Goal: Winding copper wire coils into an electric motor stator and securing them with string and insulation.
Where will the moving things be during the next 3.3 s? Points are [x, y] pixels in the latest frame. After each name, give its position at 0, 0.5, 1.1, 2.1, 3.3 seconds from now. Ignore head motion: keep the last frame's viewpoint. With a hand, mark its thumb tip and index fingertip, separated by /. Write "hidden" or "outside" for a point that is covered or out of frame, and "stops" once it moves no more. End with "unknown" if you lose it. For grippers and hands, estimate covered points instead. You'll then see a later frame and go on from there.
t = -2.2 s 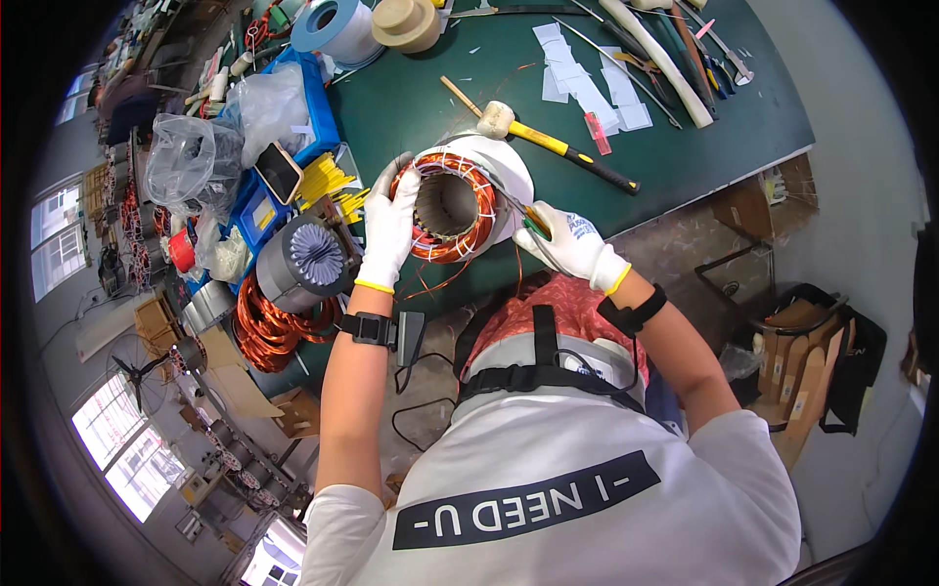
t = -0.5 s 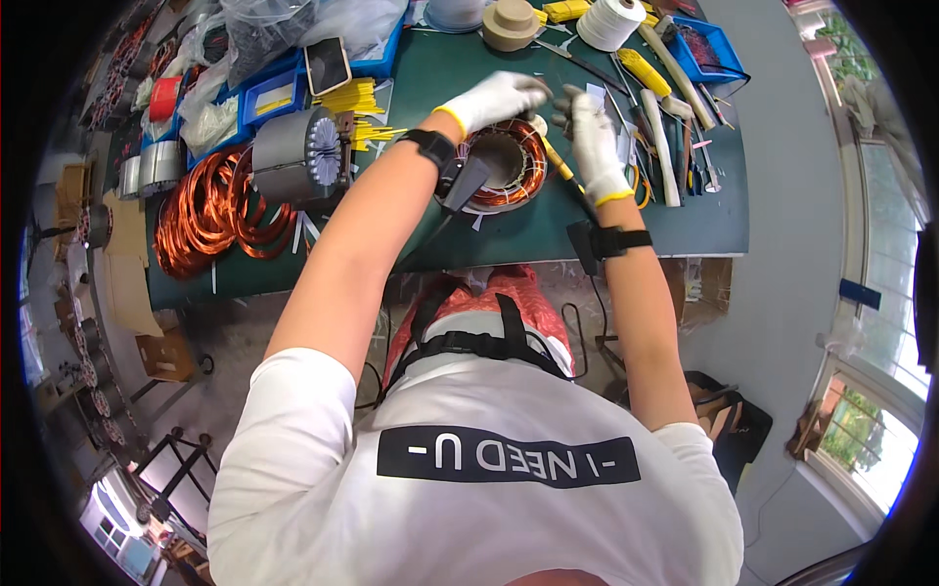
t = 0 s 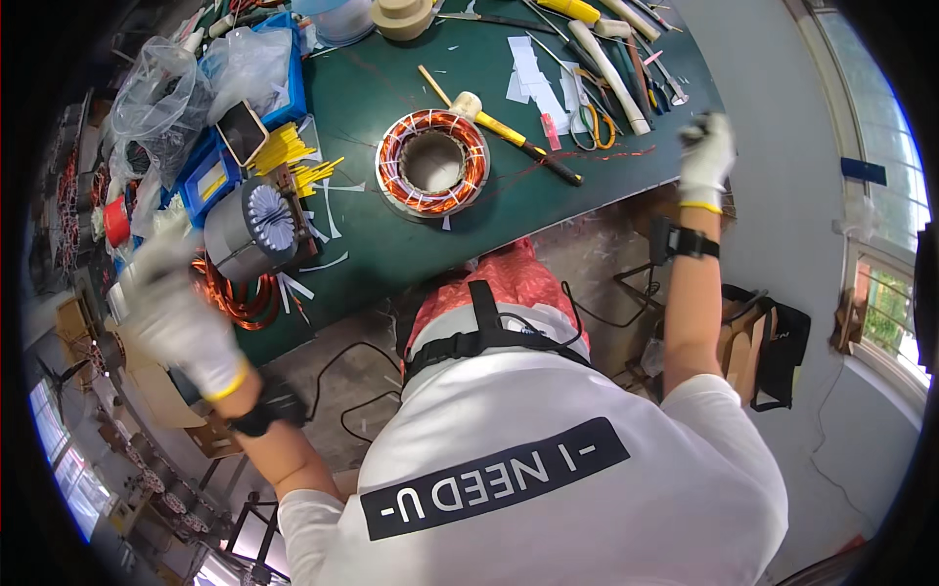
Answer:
orange and green handled scissors: [585, 107] [581, 107] [490, 200] [467, 202] [575, 129]
left hand: [171, 260]/[174, 226] [445, 214]/[427, 190] [386, 126]/[385, 107] [381, 126]/[377, 107] [393, 126]/[390, 109]
right hand: [702, 110]/[691, 102] [586, 127]/[593, 123] [475, 219]/[488, 207] [449, 216]/[459, 213] [619, 122]/[626, 116]

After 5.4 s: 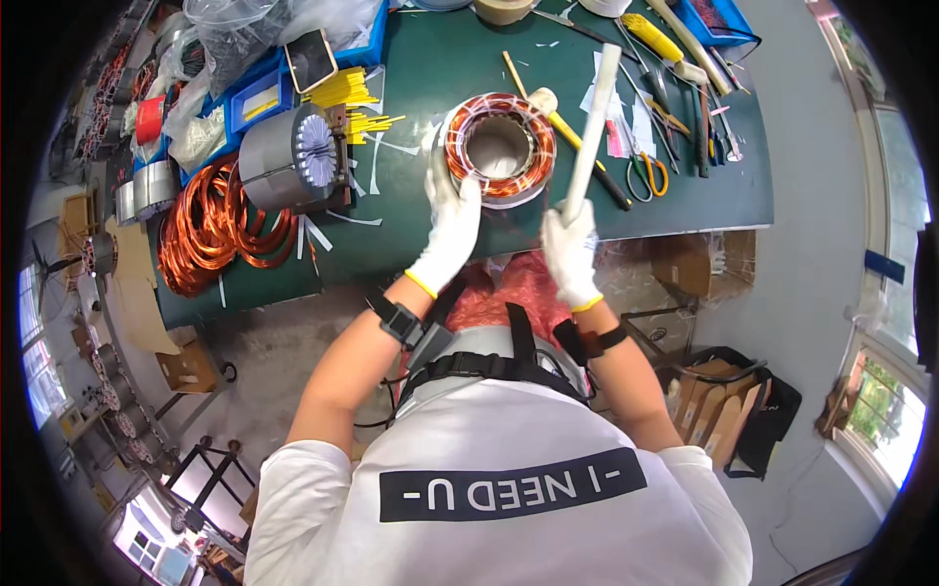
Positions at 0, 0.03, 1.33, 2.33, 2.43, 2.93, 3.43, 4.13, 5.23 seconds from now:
long white plastic rod: [593, 129] [566, 129] [718, 169] [725, 148] stops
left hand: [471, 176]/[435, 145] [477, 184]/[437, 152] [478, 148]/[446, 114] [474, 104]/[451, 88] [522, 87]/[512, 81] [310, 70]/[362, 83] [224, 170]/[245, 160] [390, 238]/[394, 219] [566, 207]/[556, 205]
right hand: [546, 210]/[552, 206] [545, 210]/[551, 204] [673, 197]/[680, 207] [526, 69]/[519, 86] [548, 17]/[528, 33] [729, 116]/[716, 99] [721, 160]/[716, 172] [568, 204]/[550, 198] [591, 130]/[583, 114]

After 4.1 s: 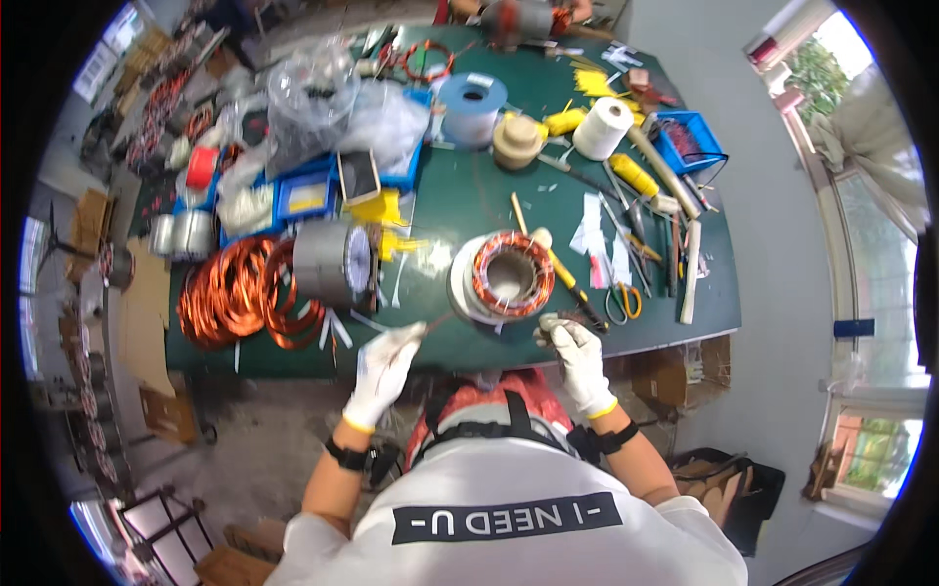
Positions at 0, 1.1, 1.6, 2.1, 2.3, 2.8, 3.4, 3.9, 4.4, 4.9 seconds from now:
chair with patterned brown seat: hidden hidden hidden [525, 462] [529, 463] [523, 437] hidden hidden hidden hidden
left hand: [415, 342]/[420, 328] [554, 330]/[546, 328] [377, 372]/[386, 380] [494, 359]/[521, 342] [485, 362]/[501, 349] [494, 379]/[515, 359] [494, 385]/[518, 364] [500, 374]/[520, 365] [516, 359]/[525, 351] [524, 282]/[447, 257]
right hand: [555, 327]/[542, 322] [576, 267]/[571, 253] [659, 376]/[652, 368] [513, 462]/[512, 461] [523, 456]/[533, 444] [507, 436]/[510, 427] [512, 404]/[517, 398] [557, 385]/[562, 381] [552, 360]/[564, 344] [526, 271]/[550, 232]

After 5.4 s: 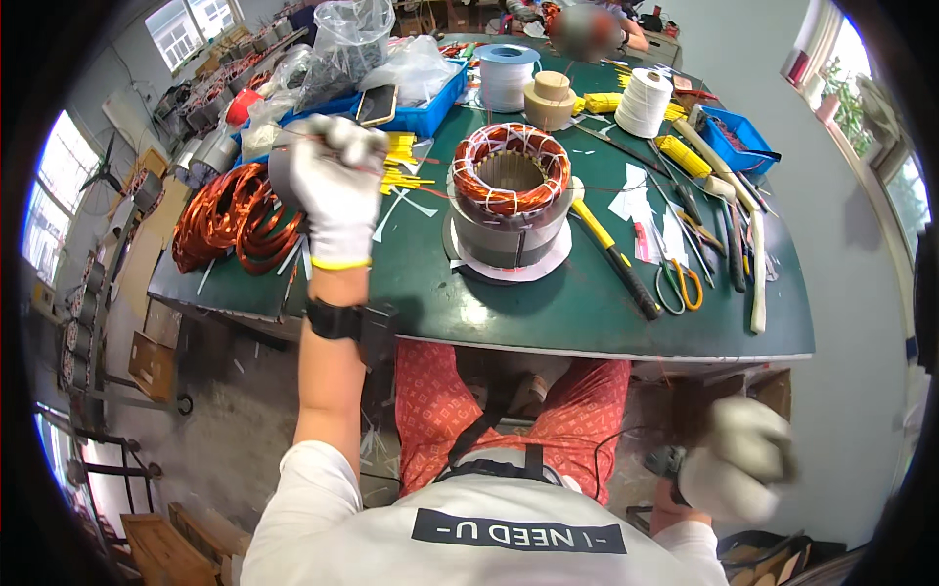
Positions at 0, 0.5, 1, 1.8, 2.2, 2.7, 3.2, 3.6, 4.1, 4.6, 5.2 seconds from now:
small dark folded pad: hidden hidden [643, 137] [585, 306] [590, 427] [548, 262] [622, 331] [662, 325] [702, 319] [573, 205] [598, 168]
left hand: [310, 122]/[323, 136] [395, 173]/[334, 160] [328, 121]/[354, 122] [500, 234]/[515, 180] [497, 229]/[490, 162] [499, 230]/[470, 152] [417, 364]/[410, 352] [554, 404]/[543, 392] [465, 226]/[467, 212] [530, 340]/[542, 316] [478, 214]/[461, 225]
right hand: [715, 451]/[735, 442] [544, 150]/[549, 127] [670, 120]/[654, 112] [549, 330]/[540, 305] [545, 449]/[527, 430] [540, 275]/[534, 241] [595, 339]/[586, 326] [551, 309]/[524, 307] [719, 316]/[704, 300] [515, 226]/[518, 208] [543, 202]/[546, 194]

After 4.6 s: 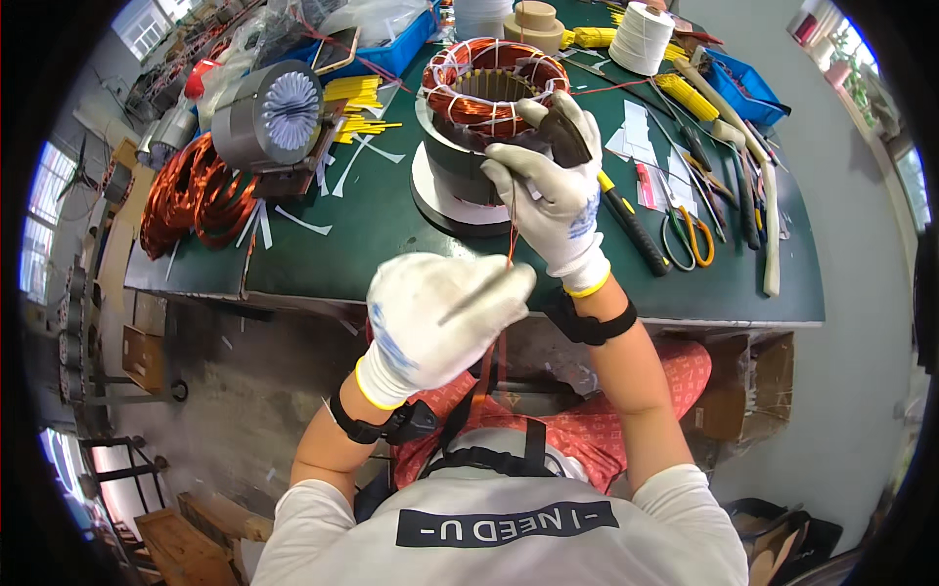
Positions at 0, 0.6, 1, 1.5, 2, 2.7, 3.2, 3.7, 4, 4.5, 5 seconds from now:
orange and green handled scissors: [679, 215] [679, 215] [679, 215] [679, 215] [679, 215] [679, 215] [680, 215] [665, 316] [549, 283] [524, 272] [716, 235]
small dark folded pad: [565, 136] [595, 93] [591, 91] [580, 88] [568, 80] [641, 282] hidden hidden hidden hidden hidden
left hand: [513, 308]/[527, 280] [440, 150]/[419, 166] [469, 137]/[476, 119] [465, 127]/[467, 114] [484, 132]/[483, 120] [475, 124]/[470, 115] [447, 251]/[451, 251] [455, 252]/[466, 253] [455, 258]/[466, 259] [461, 268]/[467, 274] [512, 254]/[513, 242]
right hand: [492, 165]/[493, 141] [526, 135]/[530, 125] [521, 128]/[525, 118] [515, 130]/[516, 124] [525, 127]/[522, 114] [622, 321]/[618, 313] [685, 230]/[694, 217] [658, 331]/[659, 307] [538, 320]/[559, 286] [511, 315]/[557, 286] [704, 252]/[722, 237]

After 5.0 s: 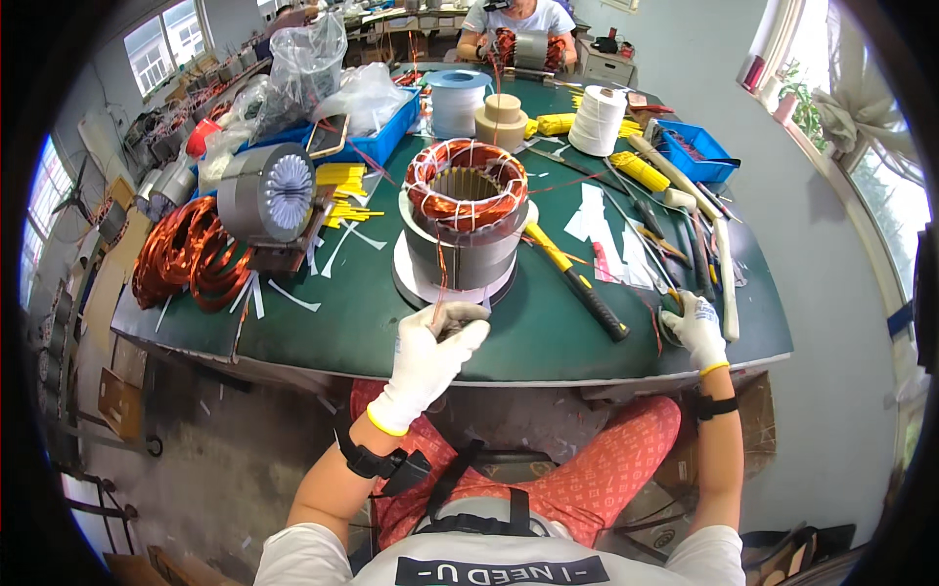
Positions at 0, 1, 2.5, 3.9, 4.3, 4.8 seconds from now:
left hand: [481, 330]/[483, 320] [544, 334]/[540, 312] [345, 169]/[361, 163] [338, 162]/[345, 171] [462, 255]/[472, 203] [437, 154]/[440, 167]
right hand: [663, 313]/[679, 297] [761, 288]/[757, 284] [514, 98]/[491, 95] [626, 204]/[610, 186] [519, 164]/[512, 159] [593, 141]/[587, 106]

